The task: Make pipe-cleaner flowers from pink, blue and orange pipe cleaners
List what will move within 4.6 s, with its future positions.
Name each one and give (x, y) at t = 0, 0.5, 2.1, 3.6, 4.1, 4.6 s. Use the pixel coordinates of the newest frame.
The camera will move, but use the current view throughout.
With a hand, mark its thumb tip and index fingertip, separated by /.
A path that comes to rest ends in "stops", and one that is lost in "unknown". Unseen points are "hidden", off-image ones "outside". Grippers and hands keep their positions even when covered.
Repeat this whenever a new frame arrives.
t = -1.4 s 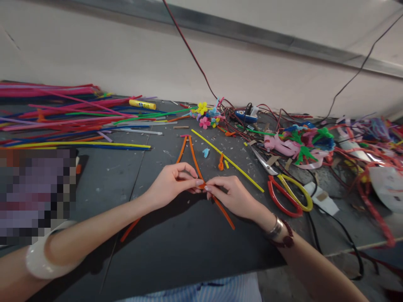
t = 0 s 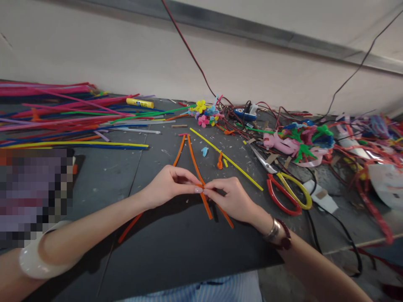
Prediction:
orange pipe-cleaner piece with twisted branch: (200, 177) (199, 178) (200, 178) (198, 172) (196, 169) (196, 169)
red and yellow scissors: (280, 180) (280, 180) (280, 180) (277, 175) (270, 193) (253, 234)
left hand: (202, 191)/(201, 188) (201, 188)/(200, 186) (201, 188)/(201, 192) (197, 174)/(198, 176) (193, 170)/(194, 171) (195, 171)/(195, 171)
right hand: (205, 191)/(201, 196) (202, 193)/(198, 196) (206, 192)/(203, 199) (283, 188)/(290, 190) unknown

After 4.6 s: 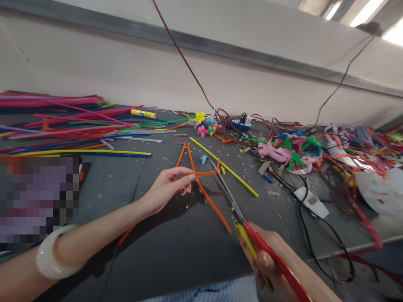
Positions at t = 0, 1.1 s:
orange pipe-cleaner piece with twisted branch: (196, 175) (201, 186)
red and yellow scissors: (247, 232) (273, 198)
left hand: (195, 177)/(195, 177) (202, 192)/(206, 195)
right hand: (257, 258)/(243, 254) (220, 194)/(215, 190)

